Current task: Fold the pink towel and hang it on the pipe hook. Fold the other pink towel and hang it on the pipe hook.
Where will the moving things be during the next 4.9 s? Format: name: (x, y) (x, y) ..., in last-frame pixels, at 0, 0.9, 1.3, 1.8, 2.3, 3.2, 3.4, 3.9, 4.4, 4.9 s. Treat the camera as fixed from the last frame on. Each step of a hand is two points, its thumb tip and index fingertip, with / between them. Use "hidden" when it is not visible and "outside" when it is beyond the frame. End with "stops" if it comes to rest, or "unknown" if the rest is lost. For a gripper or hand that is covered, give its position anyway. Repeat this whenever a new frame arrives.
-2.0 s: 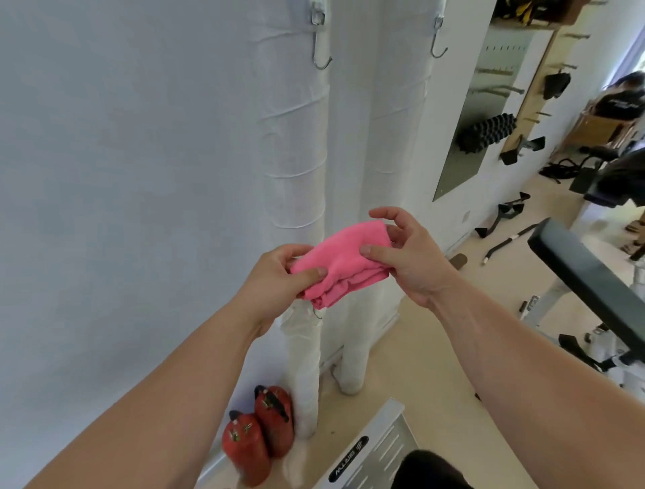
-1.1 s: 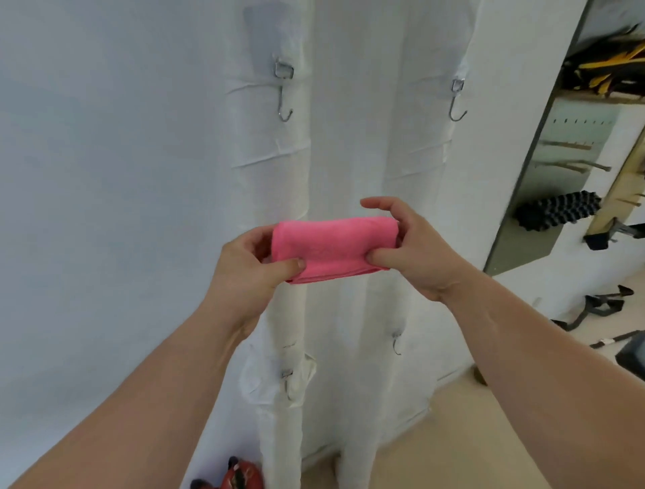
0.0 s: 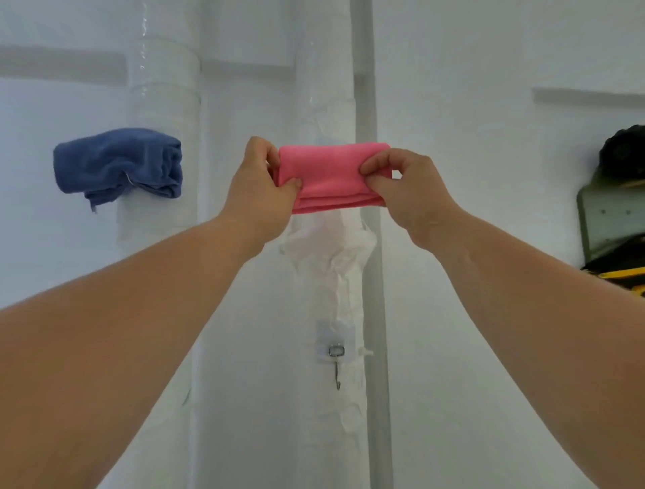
left hand: (291, 180)/(275, 165) (299, 180)/(290, 168) (306, 170)/(309, 147) (322, 185)/(314, 189) (321, 222)/(318, 175) (72, 453)/(103, 387) outside/(44, 461) outside unknown
right hand: (372, 181)/(361, 175) (351, 187)/(357, 174) (353, 158)/(363, 176) (341, 173)/(359, 179) (352, 198)/(358, 174) (155, 444)/(191, 390) outside/(115, 487) unknown

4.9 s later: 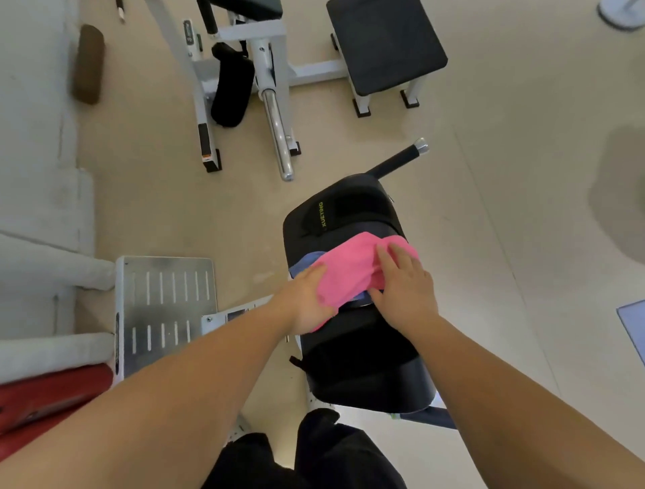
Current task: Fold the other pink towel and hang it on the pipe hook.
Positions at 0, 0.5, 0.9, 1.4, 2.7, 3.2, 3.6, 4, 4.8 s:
pink towel: (353, 267) (350, 267) (327, 269) outside outside outside outside outside outside
left hand: (330, 305)/(323, 261) (362, 288)/(335, 251) (312, 276)/(289, 247) outside/(21, 352) outside outside outside outside outside
right hand: (373, 286)/(379, 247) (376, 249)/(377, 256) (326, 211)/(327, 217) outside outside outside (3, 331)/(20, 326) (4, 344)/(20, 322) outside

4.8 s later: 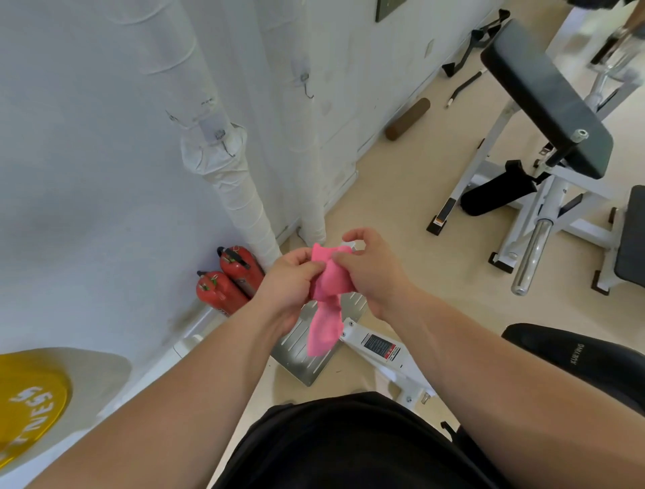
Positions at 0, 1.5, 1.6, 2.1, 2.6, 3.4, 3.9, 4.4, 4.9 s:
pink towel: (328, 289) (328, 295) (331, 297) (329, 293) (294, 274) (331, 256) (328, 262) (323, 274) (310, 270)
left hand: (322, 270)/(330, 262) (308, 246)/(314, 240) (314, 245)/(323, 239) (313, 251)/(322, 241) (230, 215)/(244, 212) (239, 215)/(247, 227) (310, 219)/(317, 224) (314, 231)/(325, 227) (280, 225)/(288, 227)
right hand: (337, 258)/(338, 244) (318, 259)/(332, 266) (319, 254)/(331, 263) (320, 251)/(336, 259) (359, 280)/(365, 276) (400, 214)/(410, 206) (340, 228)/(333, 221) (324, 237)/(331, 240) (346, 251)/(361, 244)

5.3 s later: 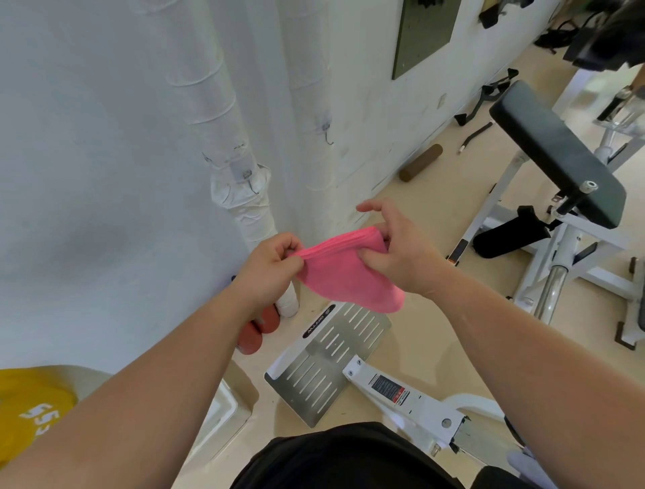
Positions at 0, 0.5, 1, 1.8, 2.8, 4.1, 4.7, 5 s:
pink towel: (348, 272) (339, 291) (330, 296) (322, 290) (302, 260) (215, 83) outside outside
left hand: (296, 263)/(306, 261) (322, 239)/(321, 245) (265, 262)/(268, 264) (326, 270)/(322, 264) (280, 261)/(272, 244) (199, 105)/(184, 76) outside outside
right hand: (364, 251)/(357, 217) (360, 307)/(360, 298) (387, 310)/(382, 310) (343, 261)/(326, 256) (322, 254)/(320, 232) (232, 69)/(232, 35) outside outside

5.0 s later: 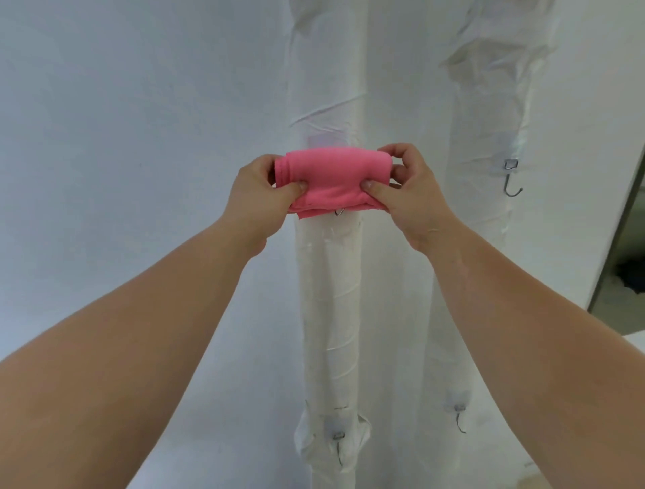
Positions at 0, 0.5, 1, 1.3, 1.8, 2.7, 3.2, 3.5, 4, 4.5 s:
pink towel: (334, 180) (335, 195) (341, 190) (344, 198) (337, 201) (339, 187) (335, 192) (339, 192) (337, 203) (340, 200)
left hand: (300, 187)/(296, 170) (300, 205)/(300, 185) (298, 196)/(313, 163) (322, 204)/(325, 182) (321, 219)/(326, 182) (316, 194)/(330, 171) (309, 184)/(298, 163) (325, 200)/(314, 185) (326, 222)/(311, 204) (322, 215)/(312, 177)
right hand: (367, 191)/(379, 160) (369, 200)/(367, 192) (369, 199)/(372, 159) (350, 189)/(356, 180) (344, 204)/(340, 170) (356, 187)/(340, 164) (359, 184)/(371, 173) (347, 205)/(358, 179) (349, 215)/(354, 193) (371, 201)/(382, 165)

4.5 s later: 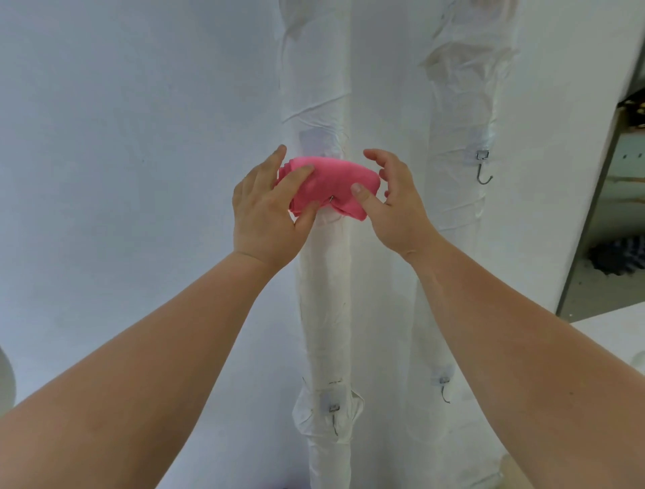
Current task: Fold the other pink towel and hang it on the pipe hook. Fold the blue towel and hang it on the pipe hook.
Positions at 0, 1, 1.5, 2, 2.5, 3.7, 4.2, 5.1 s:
pink towel: (330, 186) (313, 255) hidden hidden hidden hidden hidden hidden
left hand: (315, 201)/(304, 167) outside unknown
right hand: (357, 188)/(366, 156) outside unknown

